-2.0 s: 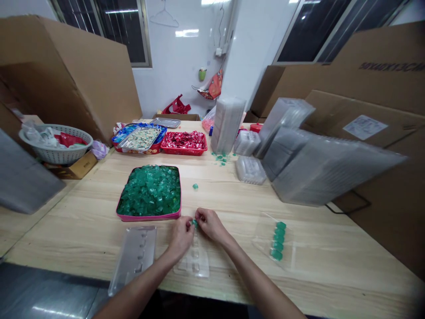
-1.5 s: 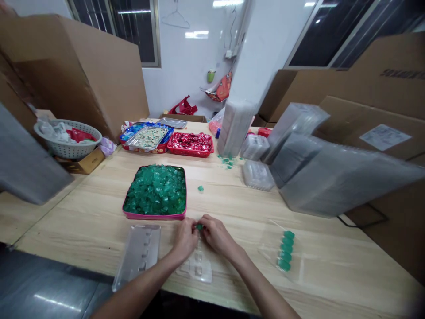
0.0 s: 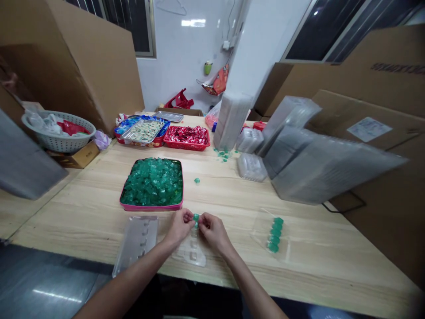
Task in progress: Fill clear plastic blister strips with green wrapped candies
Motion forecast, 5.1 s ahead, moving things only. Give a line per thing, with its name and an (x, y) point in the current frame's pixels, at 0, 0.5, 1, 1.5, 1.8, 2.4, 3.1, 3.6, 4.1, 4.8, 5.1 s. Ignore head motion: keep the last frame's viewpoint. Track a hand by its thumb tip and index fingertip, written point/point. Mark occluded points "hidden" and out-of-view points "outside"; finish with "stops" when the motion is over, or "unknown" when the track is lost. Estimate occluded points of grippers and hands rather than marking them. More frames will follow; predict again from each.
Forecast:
handful of green wrapped candies: hidden hidden hidden hidden hidden hidden hidden (179, 214) (180, 218) (165, 244) (152, 239)
left hand: (194, 223)/(195, 220) (193, 221)/(198, 224) (177, 217)/(179, 223) (194, 229)/(190, 226) (189, 229)/(187, 228) (185, 229)/(185, 226) (179, 216)/(177, 219) (184, 219)/(178, 210) (186, 224)/(181, 215) (170, 235)/(167, 230) (159, 221)/(157, 227)
right hand: (202, 225)/(200, 226) (190, 208)/(186, 209) (173, 203)/(171, 200) (197, 226)/(197, 222) (200, 236)/(194, 240) (178, 197)/(176, 197) (180, 195)/(177, 199) (186, 217)/(185, 219) (189, 224)/(185, 231) (167, 201)/(164, 205) (170, 199)/(167, 203)

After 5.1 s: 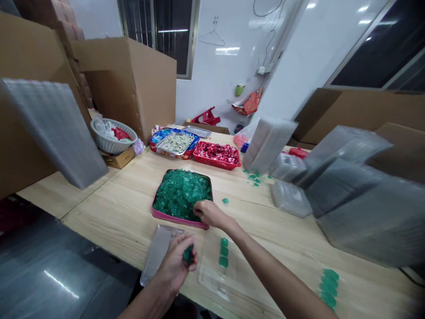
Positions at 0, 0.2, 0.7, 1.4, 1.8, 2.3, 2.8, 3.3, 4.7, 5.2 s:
handful of green wrapped candies: (188, 255) (190, 251) (208, 238) (226, 246) (224, 242) (222, 235) (221, 229) (230, 259) (213, 263) (210, 263)
left hand: (197, 238)/(191, 243) (202, 238)/(195, 237) (217, 231)/(209, 231) (233, 243)/(222, 238) (234, 239)/(227, 233) unknown
right hand: (200, 214)/(196, 218) (202, 212)/(201, 214) (216, 229)/(218, 227) (233, 227)/(229, 232) (245, 213)/(247, 215) (257, 168)/(257, 168) (254, 171)/(254, 175) (239, 259)/(240, 255) (231, 273)/(228, 273) (230, 277)/(225, 273)

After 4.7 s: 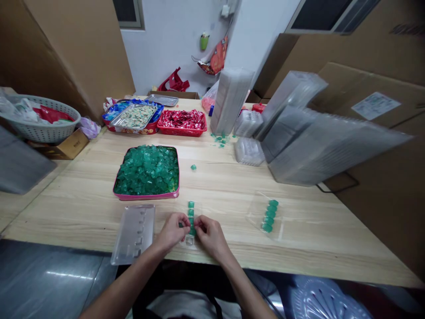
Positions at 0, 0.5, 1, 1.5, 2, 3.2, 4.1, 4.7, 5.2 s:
clear plastic blister strip: (191, 222) (191, 222) (191, 222) (191, 222) (191, 222) (254, 206) (259, 204) stops
stack of empty clear blister strips: (135, 233) (135, 233) (135, 233) (135, 233) (135, 233) (135, 233) (133, 228) (123, 234) (126, 232)
handful of green wrapped candies: (181, 225) (177, 227) (172, 229) (178, 238) (172, 240) (164, 249) hidden hidden hidden
green wrapped candy: (191, 205) (191, 205) (191, 205) (191, 205) (191, 205) (252, 190) (258, 191) stops
left hand: (190, 228)/(190, 226) (184, 230)/(187, 230) (170, 201)/(181, 214) (178, 207)/(189, 216) (174, 213)/(182, 219) (167, 220)/(176, 228) (108, 232)/(111, 234) (104, 264)/(108, 267) (113, 261)/(116, 263)
right hand: (198, 227)/(195, 229) (195, 232)/(191, 230) (195, 231)/(190, 227) (186, 238)/(182, 237) (195, 246)/(190, 248) (254, 220)/(250, 215) (128, 263)/(129, 262) (121, 252)/(117, 262) (119, 253)/(117, 260)

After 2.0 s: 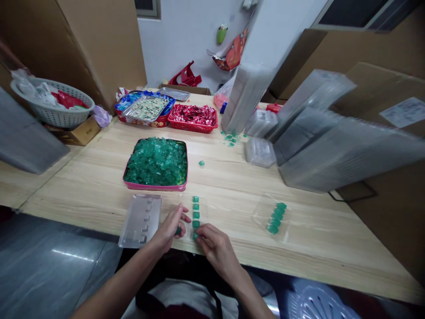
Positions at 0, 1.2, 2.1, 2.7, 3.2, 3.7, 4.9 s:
clear plastic blister strip: (196, 217) (261, 206) (268, 204) stops
clear plastic blister strip: hidden hidden (140, 214) (140, 214) (140, 212) (154, 220) (203, 224)
stack of empty clear blister strips: (141, 220) (141, 220) (140, 215) (131, 220) (134, 218) (133, 220) (137, 216)
handful of green wrapped candies: (179, 230) (172, 237) hidden hidden hidden hidden hidden
green wrapped candy: (195, 199) (261, 191) (266, 191) stops
left hand: (183, 204)/(188, 211) (177, 210)/(184, 219) (118, 216)/(120, 218) (112, 245)/(116, 248) (120, 243)/(123, 245) (116, 241)/(117, 245) (206, 221)/(201, 219)
right hand: (201, 238)/(196, 239) (261, 220)/(257, 214) (135, 246)/(136, 246) (129, 236)/(124, 244) (127, 237)/(125, 243) (145, 245)/(141, 252) (204, 222)/(206, 216)

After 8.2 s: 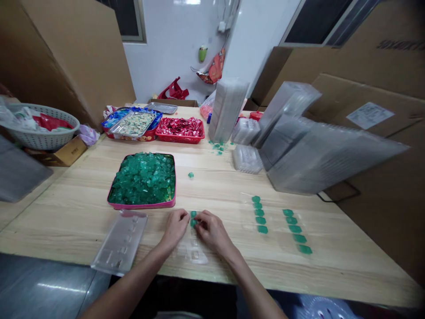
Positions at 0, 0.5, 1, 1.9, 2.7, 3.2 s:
handful of green wrapped candies: hidden (184, 224) (191, 230) (200, 230) hidden hidden
left hand: (192, 215)/(190, 221) (179, 202)/(188, 209) (195, 215)/(196, 217) (201, 229)/(202, 227) (198, 227)/(201, 232) (190, 219)/(195, 221)
right hand: (199, 225)/(192, 222) (189, 228)/(184, 223) (193, 232)/(195, 231) (201, 229)/(201, 228) (206, 229)/(203, 230) (199, 218)/(196, 221)

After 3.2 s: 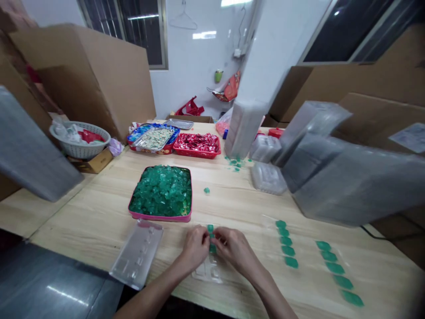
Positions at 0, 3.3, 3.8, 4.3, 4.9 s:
handful of green wrapped candies: hidden (186, 251) (188, 252) (190, 254) (199, 251)
left hand: (206, 238)/(211, 241) (185, 244)/(187, 236) unknown

